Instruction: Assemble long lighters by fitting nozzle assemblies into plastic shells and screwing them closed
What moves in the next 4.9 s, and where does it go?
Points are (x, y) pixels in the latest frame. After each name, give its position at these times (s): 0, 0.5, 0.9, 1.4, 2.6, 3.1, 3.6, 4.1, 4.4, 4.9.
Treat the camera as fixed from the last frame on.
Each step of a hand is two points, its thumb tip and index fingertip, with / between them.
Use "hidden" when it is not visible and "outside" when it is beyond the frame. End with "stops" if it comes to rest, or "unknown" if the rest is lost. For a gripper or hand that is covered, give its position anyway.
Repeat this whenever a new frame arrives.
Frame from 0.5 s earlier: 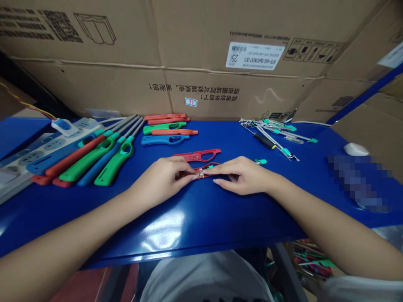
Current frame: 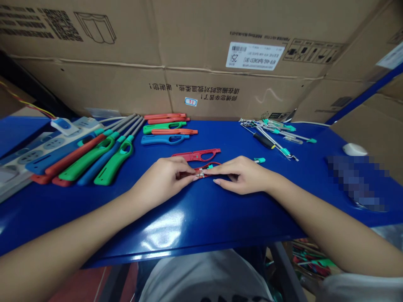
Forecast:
right hand: (217, 182)/(202, 174) (217, 183)/(204, 175) (215, 175)/(205, 170) (215, 172)/(205, 167) (215, 167)/(209, 162) (224, 175)/(224, 171) (225, 176)/(226, 174) (226, 171)/(221, 170) (226, 171)/(224, 169) (228, 173)/(226, 170)

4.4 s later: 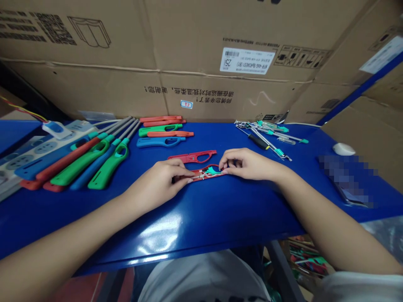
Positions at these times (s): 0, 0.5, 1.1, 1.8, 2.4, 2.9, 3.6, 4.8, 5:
red lighter shell cover half: (191, 157) (191, 157) (197, 158) (205, 162) (204, 174) (204, 173) (203, 170) (199, 170) (199, 171)
metal nozzle with teal collar: hidden hidden hidden (239, 170) hidden hidden hidden (266, 154) (265, 152)
left hand: (192, 179)/(199, 176) (193, 178)/(199, 176) (195, 177)/(196, 174) (193, 171)/(196, 161) (193, 180)/(194, 175) (191, 182)/(194, 171) (195, 179)/(195, 175) (196, 181)/(197, 163) (200, 180)/(204, 171)
right hand: (222, 173)/(220, 171) (224, 174)/(222, 171) (221, 162)/(214, 160) (221, 158)/(221, 155) (216, 178)/(212, 168) (218, 180)/(210, 169) (216, 174)/(215, 174) (218, 178)/(212, 164) (217, 174)/(208, 170)

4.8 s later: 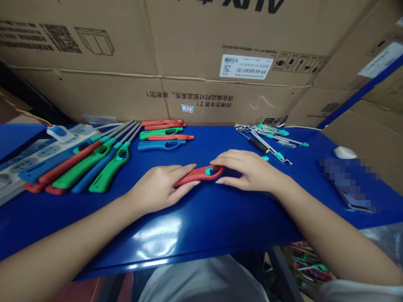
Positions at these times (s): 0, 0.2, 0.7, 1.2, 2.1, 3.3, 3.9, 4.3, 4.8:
red lighter body with teal trigger: (200, 175) (200, 176) (199, 170) (200, 165) (188, 166) (195, 178) (199, 179) stops
red lighter shell cover half: (199, 174) (198, 175) (198, 169) (200, 164) (188, 165) (194, 177) (197, 178) (200, 177) (200, 179)
metal nozzle with teal collar: (265, 159) (264, 156) hidden hidden (227, 155) (217, 173) (217, 175) (220, 173) (222, 172)
left hand: (196, 185)/(197, 167) (200, 184)/(203, 175) (196, 179)/(196, 167) (191, 174)/(194, 166) (179, 173)/(184, 167) (194, 185)/(182, 195) (194, 184)/(198, 178) (197, 184)/(202, 175) (201, 190)/(204, 169)
right hand: (218, 182)/(211, 168) (217, 178)/(208, 174) (220, 169)/(213, 167) (225, 165)/(219, 158) (233, 160)/(233, 153) (215, 177)/(215, 174) (215, 178)/(219, 177) (217, 177)/(220, 175) (219, 176)/(224, 176)

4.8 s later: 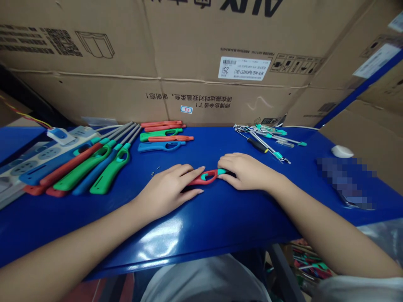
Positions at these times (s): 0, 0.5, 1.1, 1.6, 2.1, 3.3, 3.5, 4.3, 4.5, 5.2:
red lighter body with teal trigger: (201, 179) (203, 177) (214, 184) (205, 185) (217, 185) (219, 183) (219, 183) (219, 183) (213, 185) (213, 186)
red lighter shell cover half: (201, 179) (203, 177) (213, 184) (205, 185) (216, 184) (219, 183) (219, 183) (219, 183) (213, 185) (213, 185)
metal nozzle with teal collar: (222, 172) (242, 167) (246, 172) (251, 169) hidden hidden hidden hidden hidden hidden
black and yellow screwdriver: (255, 143) (255, 141) (221, 139) (180, 164) (223, 137) (224, 148) (227, 153) (219, 154) (217, 156) (212, 157)
left hand: (202, 190)/(204, 170) (190, 186)/(193, 176) (201, 197)/(201, 188) (199, 198)/(203, 186) (206, 196)/(212, 178) (200, 182)/(203, 184) (208, 191)/(209, 194) (208, 201)/(211, 177) (206, 198)/(212, 181) (207, 197)/(215, 186)
right hand: (219, 176)/(224, 176) (250, 145)/(254, 137) (229, 137)/(226, 137) (191, 162)/(188, 161) (235, 120)/(230, 134) (224, 132)/(220, 129) (221, 147)/(233, 119) (214, 162)/(217, 129) (212, 164)/(214, 133) (207, 170)/(204, 134)

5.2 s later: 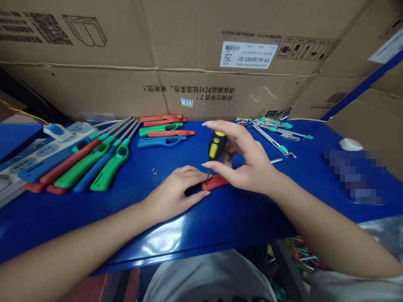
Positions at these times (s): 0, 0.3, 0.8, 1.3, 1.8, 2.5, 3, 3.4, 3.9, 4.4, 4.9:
black and yellow screwdriver: (215, 151) (213, 149) (219, 151) (226, 157) (218, 151) (218, 153) (216, 153) (218, 153) (224, 156) (219, 155) (221, 161)
right hand: (209, 166)/(206, 126) (216, 156)/(205, 121) (209, 166)/(208, 130) (213, 172)/(205, 138) (229, 145)/(205, 119) (227, 148)/(207, 126) (219, 151)/(202, 129) (216, 157)/(204, 133) (215, 160)/(207, 142) (216, 158)/(202, 137) (219, 171)/(199, 146)

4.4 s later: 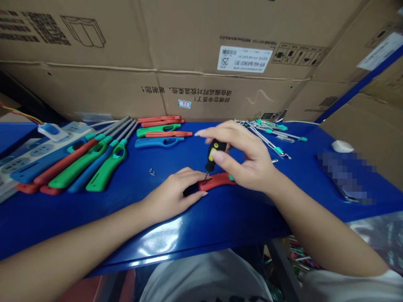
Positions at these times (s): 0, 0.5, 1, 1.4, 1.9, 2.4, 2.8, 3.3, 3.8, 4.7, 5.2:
red lighter body with teal trigger: (217, 180) (213, 182) (209, 184) (216, 179) (215, 178) (215, 178) (215, 178) (212, 181) (211, 185) (198, 188) (128, 126)
red lighter shell cover half: (217, 179) (213, 181) (209, 184) (216, 178) (215, 178) (215, 178) (215, 177) (212, 180) (211, 184) (197, 187) (128, 126)
metal nozzle with teal collar: hidden hidden hidden hidden (268, 152) hidden hidden hidden (262, 149) (242, 174) (165, 81)
black and yellow screwdriver: (215, 156) (217, 161) (220, 165) (214, 158) (213, 157) (216, 154) (214, 155) (212, 158) (207, 169) (259, 123) (249, 141)
left hand: (207, 193)/(214, 180) (207, 192)/(214, 182) (207, 191)/(211, 185) (207, 191)/(212, 181) (207, 190)/(211, 181) (208, 191)/(211, 181) (208, 192)/(211, 183) (208, 192)/(211, 185) (208, 192)/(212, 186) (200, 196)/(204, 179) (145, 139)/(142, 132)
right hand: (213, 159)/(199, 138) (215, 171)/(196, 147) (204, 176)/(200, 158) (211, 163)/(198, 151) (209, 159)/(193, 147) (208, 158)/(200, 147) (212, 155)/(193, 136) (206, 167)/(192, 150) (212, 171)/(189, 164) (250, 122)/(249, 110) (254, 151)/(243, 145)

